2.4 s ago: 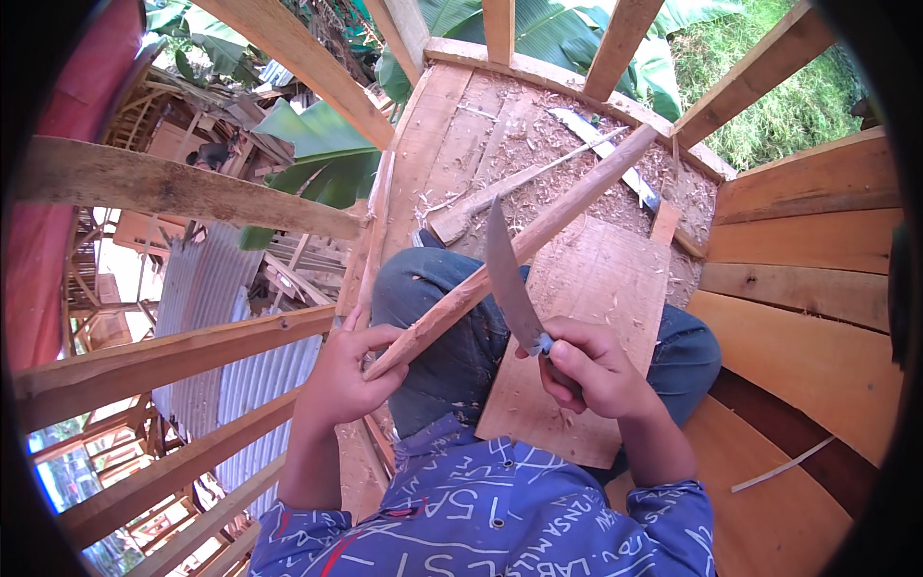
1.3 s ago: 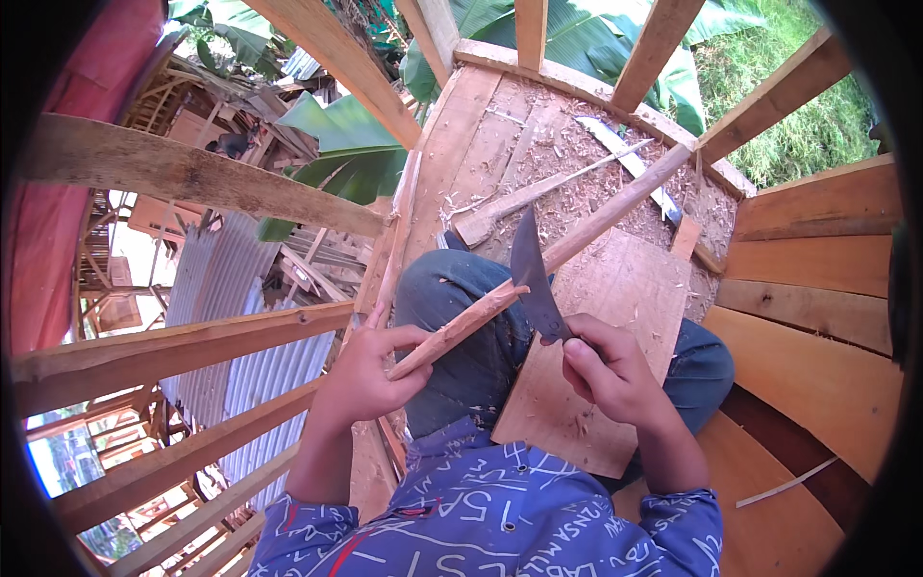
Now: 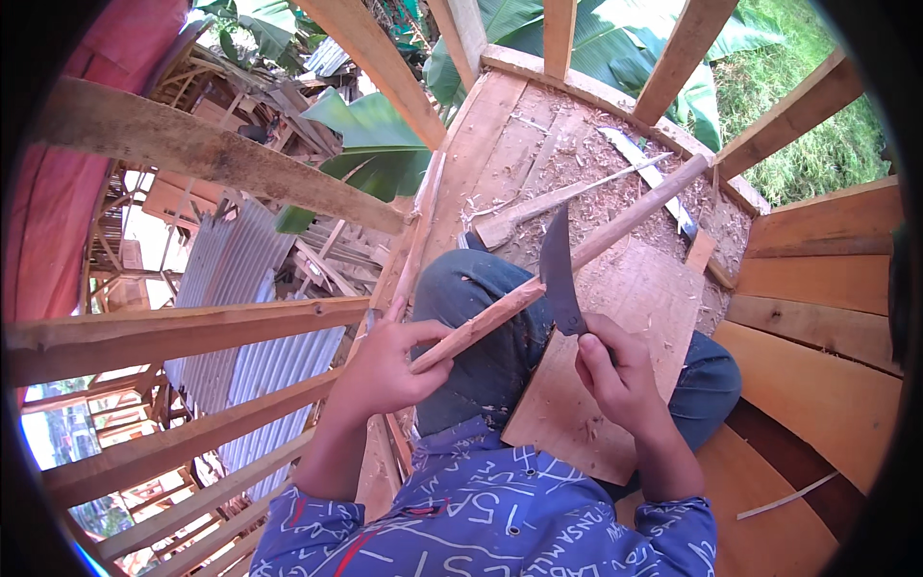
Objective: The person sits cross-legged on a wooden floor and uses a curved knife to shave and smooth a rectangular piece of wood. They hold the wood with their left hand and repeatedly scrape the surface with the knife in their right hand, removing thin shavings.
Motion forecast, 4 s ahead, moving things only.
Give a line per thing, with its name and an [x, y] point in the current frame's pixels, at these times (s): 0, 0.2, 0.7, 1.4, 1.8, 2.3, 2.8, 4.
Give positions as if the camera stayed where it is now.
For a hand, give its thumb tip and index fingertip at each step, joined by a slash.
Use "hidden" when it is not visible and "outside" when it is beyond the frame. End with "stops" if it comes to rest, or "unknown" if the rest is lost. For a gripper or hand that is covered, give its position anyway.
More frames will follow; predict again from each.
curved knife with dark handle: [564, 303] [563, 306] [597, 275] [613, 293] [566, 312] [565, 313] [557, 313] [574, 328]
right hand: [583, 338]/[565, 324] [583, 341]/[558, 338] [609, 313]/[585, 305] [608, 334]/[590, 324] [604, 338]/[586, 324] [582, 346]/[559, 345] [587, 337]/[567, 327] [593, 351]/[564, 368]

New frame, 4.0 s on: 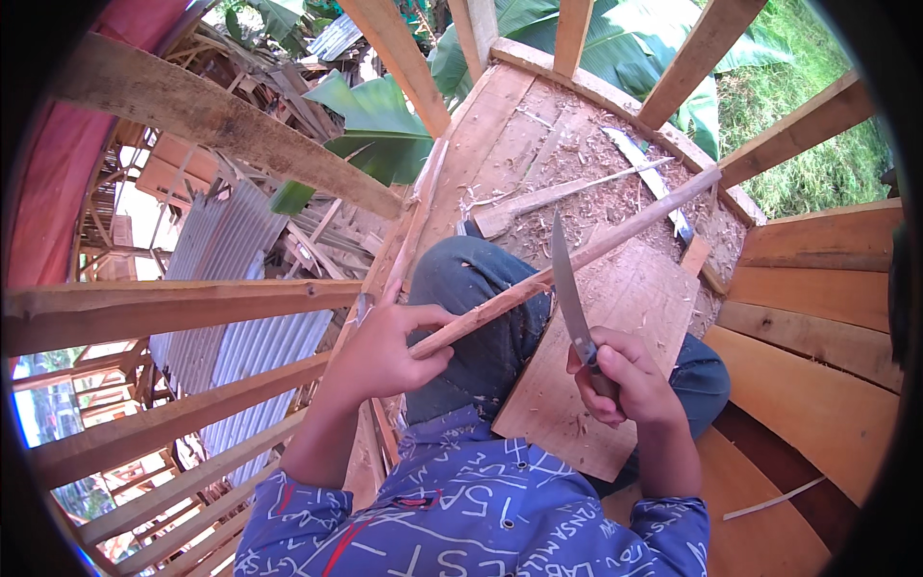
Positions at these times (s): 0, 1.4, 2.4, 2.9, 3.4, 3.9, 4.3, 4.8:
curved knife with dark handle: [575, 320] [665, 323] [705, 363] [601, 390] [642, 386] [713, 381] [600, 395] [708, 384]
long light wooden plank with notched edge: [577, 261] [574, 317] [577, 327] stops
left hand: [444, 357]/[454, 334] [481, 407]/[485, 338] unknown
right hand: [593, 344]/[563, 360] [666, 374]/[673, 346] [671, 402]/[665, 379] [618, 422]/[608, 399] [672, 415]/[660, 394] [672, 411]/[662, 388] [630, 421]/[624, 400] [663, 413]/[665, 384]

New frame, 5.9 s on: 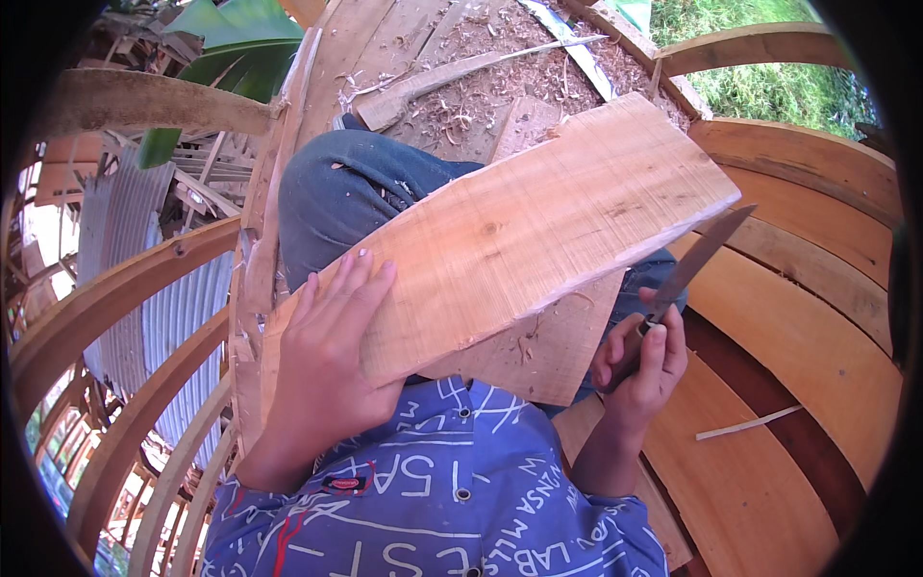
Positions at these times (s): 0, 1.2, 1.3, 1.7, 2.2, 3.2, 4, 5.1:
curved knife with dark handle: [668, 293] [660, 321] [516, 342] [569, 341] [572, 334] [629, 320] [576, 321] [667, 302]
right hand: [612, 335]/[592, 307] [610, 361]/[602, 333] [571, 373]/[559, 345] [565, 384]/[561, 353] [589, 372]/[574, 339] [619, 359]/[595, 325] [605, 350]/[590, 324] [658, 335]/[638, 301]

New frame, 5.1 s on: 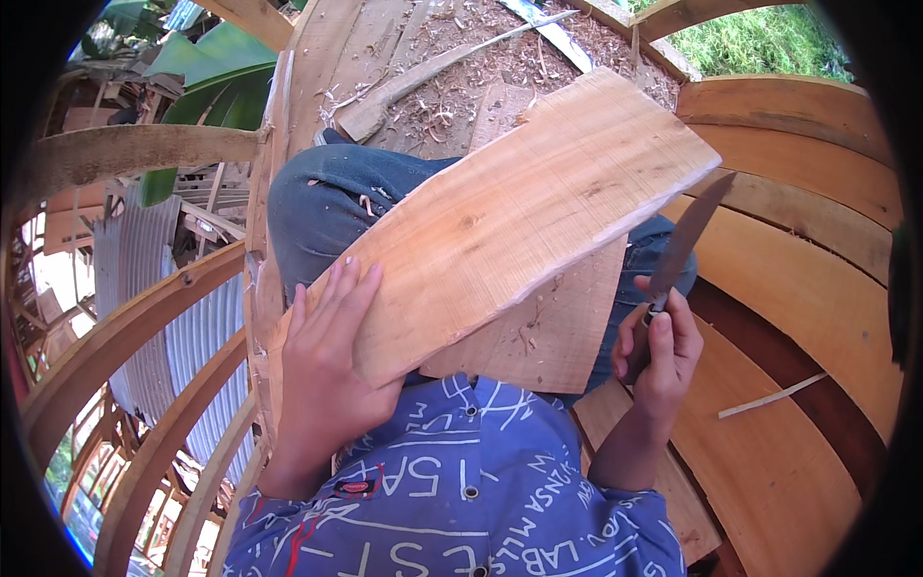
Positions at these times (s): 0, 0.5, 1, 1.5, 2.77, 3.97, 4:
curved knife with dark handle: [666, 274] [663, 280] [525, 303] [632, 267] [489, 293] [502, 275] [507, 268]
long light wooden plank with notched edge: [493, 229] [506, 227] [508, 220] [507, 207] [504, 200] [494, 203] [488, 204]
left hand: [403, 359]/[377, 269] [391, 356]/[375, 270] [384, 358]/[371, 268] [365, 361]/[361, 265] [360, 356]/[359, 261] [377, 349]/[363, 258] [377, 350]/[362, 258]
right hand: [660, 310]/[636, 276] [654, 312]/[630, 279] [575, 331]/[562, 294] [598, 314]/[568, 288] [528, 339]/[507, 307] [527, 326]/[501, 296] [551, 309]/[526, 280]

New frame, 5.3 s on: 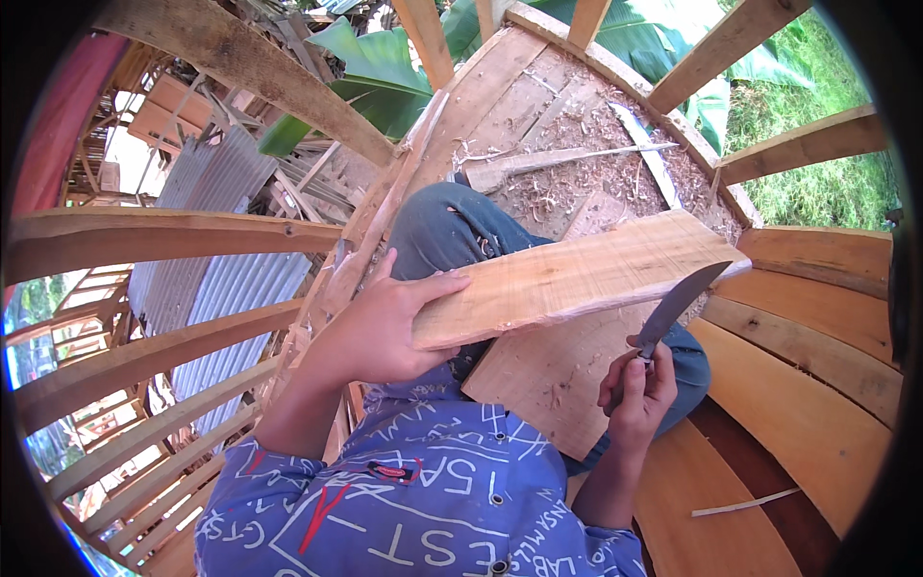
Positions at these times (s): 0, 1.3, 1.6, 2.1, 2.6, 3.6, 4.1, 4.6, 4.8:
curved knife with dark handle: [658, 326] [667, 302] [674, 301] [726, 308] [562, 352] [548, 338] stops
long light wooden plank with notched edge: [568, 281] [540, 294] [537, 294] [566, 301] [605, 283] [599, 291] stops
left hand: [453, 357]/[464, 283] [419, 337]/[394, 297] [415, 341]/[396, 307] [420, 361]/[411, 346] [496, 362]/[494, 341] [491, 387]/[500, 339] stops
right hand: [640, 353]/[633, 336] [614, 321]/[640, 310] [623, 316]/[646, 311] [694, 316]/[702, 302] [569, 370]/[576, 372] [535, 353]/[589, 359] [538, 344]/[594, 362] [542, 349]/[593, 360] [553, 365]/[579, 369]

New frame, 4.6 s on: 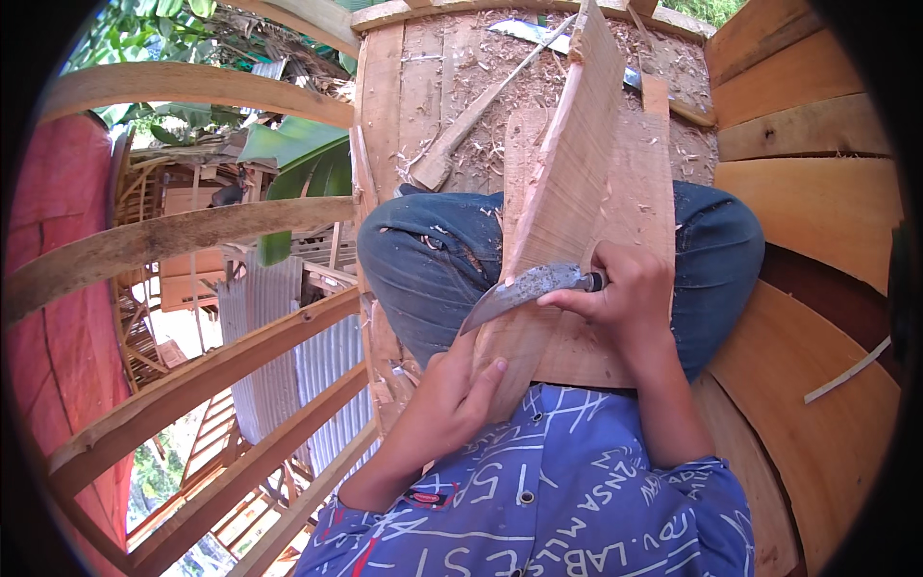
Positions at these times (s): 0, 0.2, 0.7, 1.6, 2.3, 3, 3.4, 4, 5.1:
curved knife with dark handle: [545, 280] [540, 286] [531, 300] [534, 300] [538, 302] [529, 321] [705, 201] [542, 295] [555, 287]
left hand: [501, 366]/[493, 316] [499, 361]/[491, 312] [498, 362]/[498, 315] [501, 361]/[500, 315] [503, 363]/[501, 319] [504, 368]/[507, 325] [507, 367]/[508, 324] [510, 367]/[511, 319] [511, 371]/[510, 327]
right hand: [537, 301]/[607, 280] [558, 311]/[597, 297] [577, 349]/[574, 320] [567, 343]/[576, 311] [575, 349]/[577, 323] [576, 356]/[576, 331] [658, 263]/[667, 253] [566, 323]/[591, 303] [598, 263]/[640, 279]

